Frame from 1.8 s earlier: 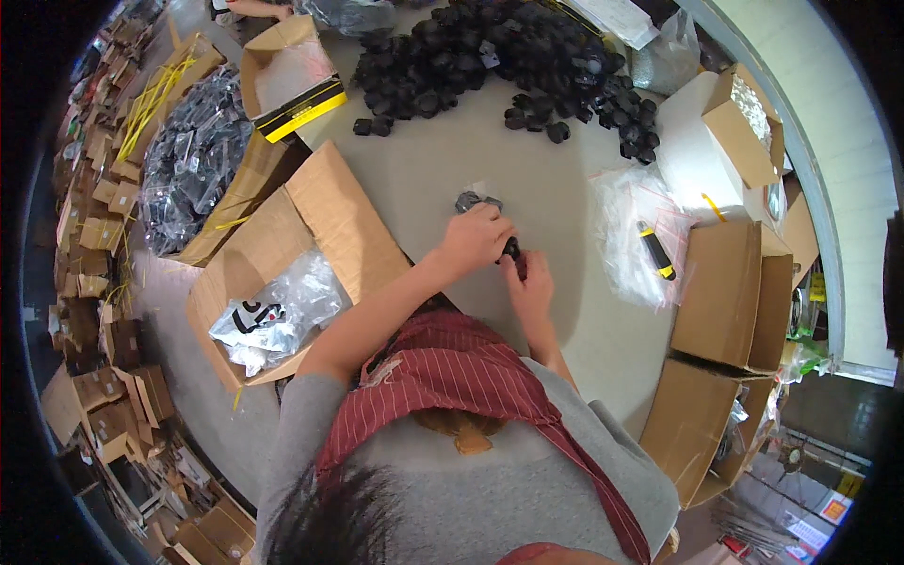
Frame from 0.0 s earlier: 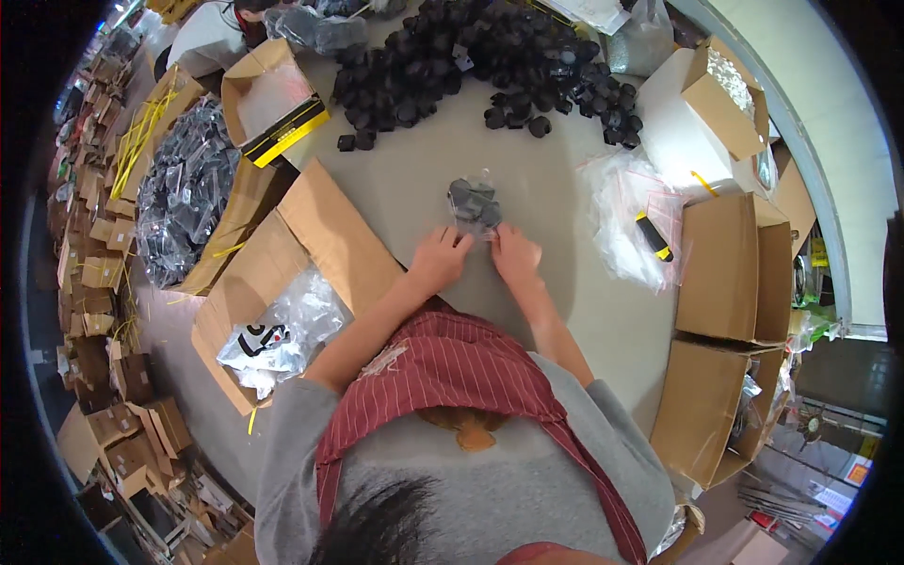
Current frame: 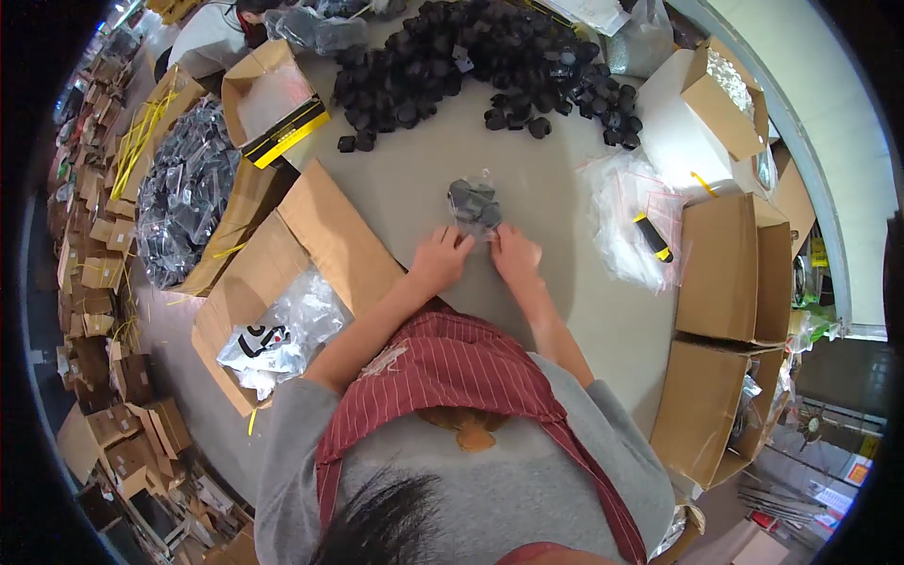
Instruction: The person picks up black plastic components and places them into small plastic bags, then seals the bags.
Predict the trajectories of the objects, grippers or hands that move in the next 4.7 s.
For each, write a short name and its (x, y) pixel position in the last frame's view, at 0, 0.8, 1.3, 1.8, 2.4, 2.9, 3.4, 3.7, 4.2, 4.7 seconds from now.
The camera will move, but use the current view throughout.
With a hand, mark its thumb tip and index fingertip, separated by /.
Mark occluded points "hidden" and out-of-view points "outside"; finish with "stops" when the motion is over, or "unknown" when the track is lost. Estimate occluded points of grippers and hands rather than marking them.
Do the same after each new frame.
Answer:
small clear zip bag: (475, 206) (478, 214) (477, 218) (479, 219) (481, 215) (474, 197) (482, 205) (501, 250) (503, 258) (500, 290)
left hand: (459, 255)/(464, 244) (472, 249)/(470, 242) (460, 192)/(463, 184) (460, 190)/(463, 184) (458, 191)/(463, 181) (500, 246)/(500, 218) (482, 253)/(488, 240) (500, 241)/(502, 232) (494, 252)/(492, 245) (498, 269)/(498, 263)
right hand: (494, 239)/(503, 235) (502, 232)/(511, 233) (494, 223)/(508, 216) (504, 260)/(500, 242) (493, 265)/(482, 234) (491, 258)/(489, 226) (512, 265)/(504, 245) (512, 244)/(511, 237) (506, 260)/(508, 253) (513, 271)/(515, 266)

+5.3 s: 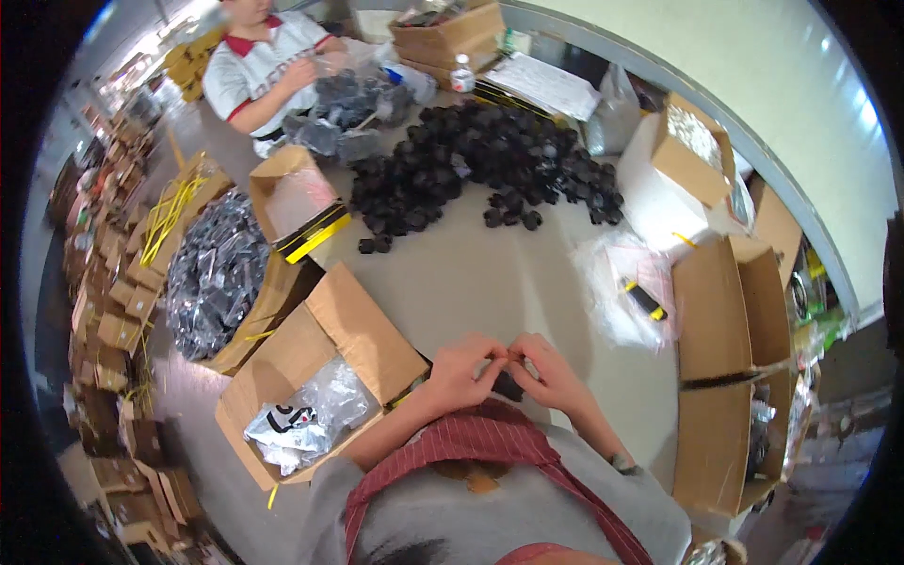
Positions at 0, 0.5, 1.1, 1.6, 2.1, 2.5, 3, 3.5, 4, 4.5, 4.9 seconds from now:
small clear zip bag: (507, 381) (508, 343) (538, 356) (777, 381) hidden hidden hidden hidden hidden hidden hidden
small clear zip bag: hidden hidden hidden hidden hidden (628, 304) (489, 306) (492, 313) (497, 338) (494, 347) (488, 337)
left hand: (502, 362)/(503, 354) (480, 321)/(479, 319) (527, 367)/(532, 360) (439, 344)/(442, 334) (468, 344)/(469, 330) (457, 368)/(461, 362) (495, 324)/(497, 311) (483, 327)/(479, 308) (482, 337)/(483, 327) (479, 333)/(479, 325) (503, 354)/(496, 353)
right hand: (514, 366)/(514, 357) (549, 353)/(554, 349) (550, 347)/(506, 365) (745, 386)/(760, 379) (599, 297)/(620, 293) (628, 294)/(629, 295) (507, 345)/(510, 323) (522, 329)/(520, 327) (533, 330)/(528, 328) (512, 351)/(512, 353) (501, 364)/(501, 365)

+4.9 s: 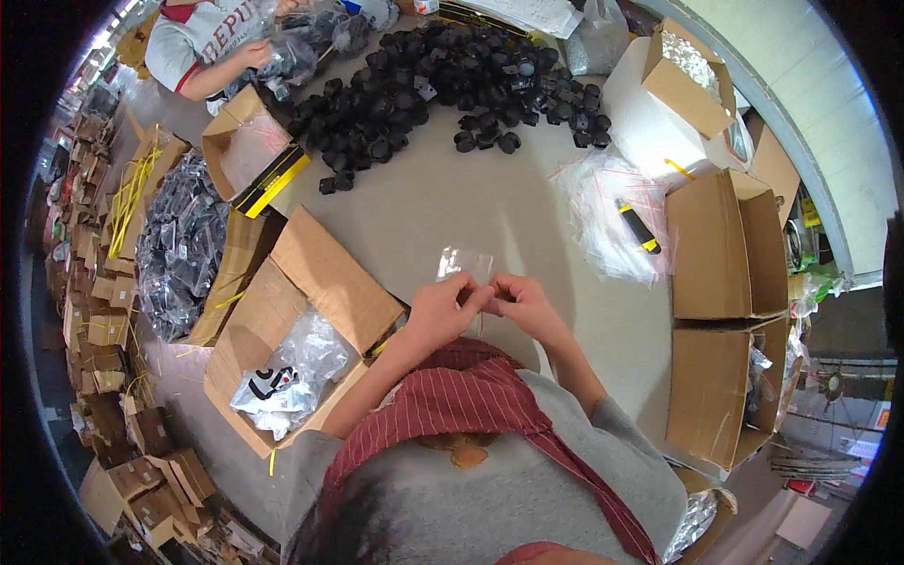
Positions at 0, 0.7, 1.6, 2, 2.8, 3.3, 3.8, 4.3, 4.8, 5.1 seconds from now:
small clear zip bag: (465, 274) (480, 277) (421, 206) (424, 229) (427, 247) (426, 246) (427, 240) (413, 246) (413, 231) (414, 234)
bunch of black plastic components: hidden (507, 142) (503, 134) (490, 201) (470, 261) (447, 248) (420, 243) (405, 240) (402, 220) (401, 222)
bunch of black plastic components: hidden (472, 141) (472, 141) (472, 141) (472, 141) (472, 141) (472, 141) (472, 141) (472, 141) (463, 169)
left hand: (483, 292)/(475, 291) (458, 282)/(448, 281) (400, 245)/(396, 238) (429, 275)/(427, 266) (466, 284)/(471, 249) (461, 284)/(468, 246) (445, 280)/(440, 242) (442, 281)/(445, 247) (409, 274)/(402, 256) (416, 280)/(412, 275)
right hand: (482, 303)/(482, 304) (507, 276)/(508, 268) (479, 157)/(483, 128) (495, 200)/(492, 193) (479, 274)/(473, 258) (467, 271)/(467, 255) (469, 286)/(450, 268) (451, 292)/(431, 274) (470, 161)/(467, 140) (464, 181)/(459, 156)

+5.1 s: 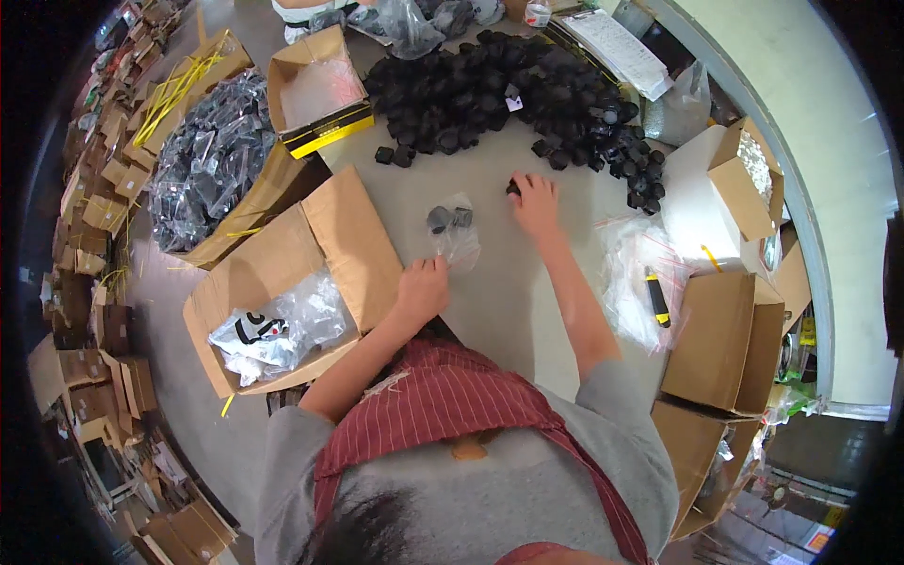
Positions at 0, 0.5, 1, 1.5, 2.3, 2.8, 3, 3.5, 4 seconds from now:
small clear zip bag: (452, 233) (457, 242) (462, 245) (463, 244) (456, 250) (479, 299) (488, 303) (490, 311) (485, 313)
bunch of black plastic components: (449, 219) (447, 227) (450, 233) (450, 232) (448, 237) (477, 307) (485, 311) (488, 315) hidden
bunch of black plastic components: (517, 186) (505, 273) (487, 281) (481, 266) (466, 254) (486, 307) (495, 310) (495, 316) hidden
left hand: (439, 278)/(436, 271) (456, 282)/(450, 278) (468, 293)/(461, 285) (464, 290)/(458, 284) (456, 279)/(452, 274) (472, 270)/(466, 259) (477, 290)/(473, 273) (483, 297)/(481, 289) (484, 308)/(488, 303)
right hand: (514, 198)/(517, 173) (512, 262)/(500, 266) (490, 292)/(491, 275) (475, 287)/(486, 273) (488, 287)/(486, 277) (502, 291)/(506, 287) (513, 299)/(518, 294) (507, 308)/(510, 298) (494, 319)/(496, 312)

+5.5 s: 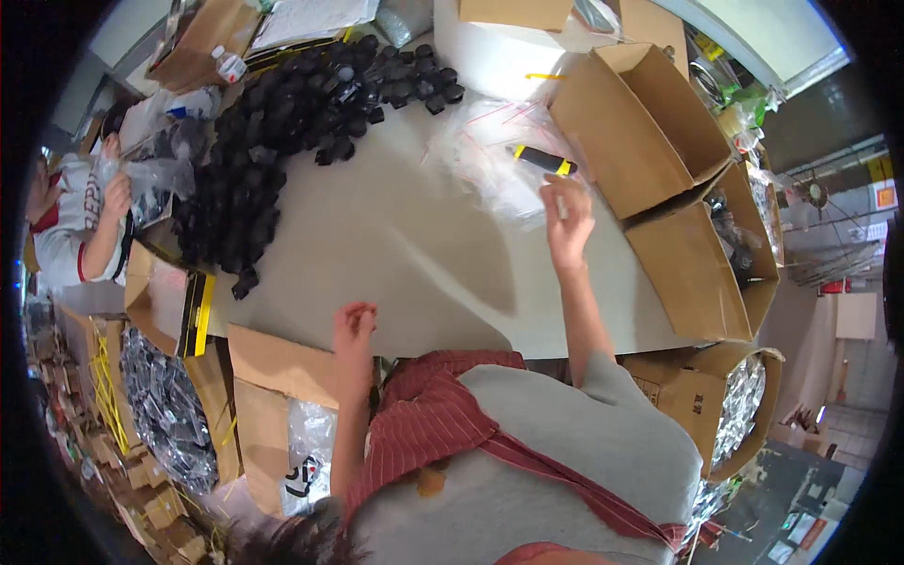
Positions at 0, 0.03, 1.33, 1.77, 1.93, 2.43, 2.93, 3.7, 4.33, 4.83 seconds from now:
small clear zip bag: hidden hidden (376, 293) (388, 314) (393, 313) (377, 289) (301, 298) (330, 293) (330, 298) (319, 292)
bunch of black plastic components: hidden hidden (315, 168) (315, 168) (315, 168) (315, 168) (330, 154) (362, 295) (366, 304) (353, 309)
left hand: (365, 313)/(365, 306) (374, 307)/(374, 300) (334, 301)/(342, 296) (391, 309)/(402, 323) (388, 311)/(405, 320) (381, 302)/(372, 299) (294, 321)/(286, 318) (371, 299)/(364, 286) (364, 305)/(356, 287) (349, 306)/(336, 291)
right hand: (549, 190)/(550, 189) (536, 198)/(537, 197) (404, 284)/(407, 286) (395, 329)/(401, 332) (400, 318)/(410, 323) (391, 283)/(361, 273) (350, 177)/(333, 148) (392, 301)/(380, 274) (396, 296)/(373, 283) (382, 302)/(370, 288)

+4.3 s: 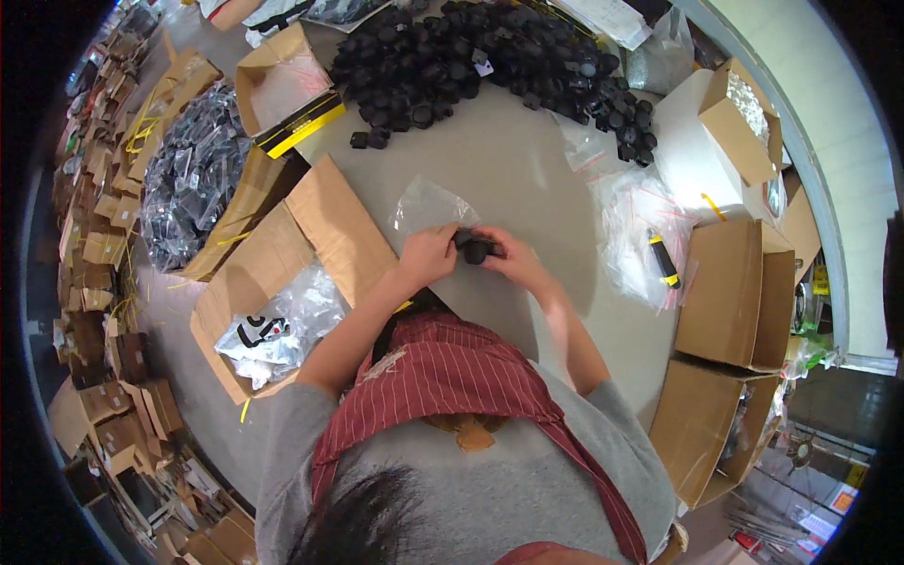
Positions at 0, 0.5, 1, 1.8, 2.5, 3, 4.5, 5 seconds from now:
small clear zip bag: (429, 213) (427, 201) (427, 216) (417, 220) (414, 226) (420, 214) (409, 216) (414, 221)
bunch of black plastic components: (473, 246) (454, 240) (441, 220) (415, 216) (407, 219) (412, 202) (402, 205) (405, 210)
left hand: (451, 244)/(457, 225) (441, 234)/(441, 213) (459, 260)/(466, 238) (426, 257)/(424, 244) (427, 266)/(423, 257) (424, 258)/(418, 250) (421, 256)/(413, 255) (429, 263)/(417, 255)
right hand: (485, 260)/(475, 234) (466, 253)/(465, 235) (461, 242)/(466, 236) (452, 264)/(440, 246) (421, 240)/(427, 227) (425, 226)/(432, 219) (417, 235)/(414, 230) (429, 231)/(425, 219)

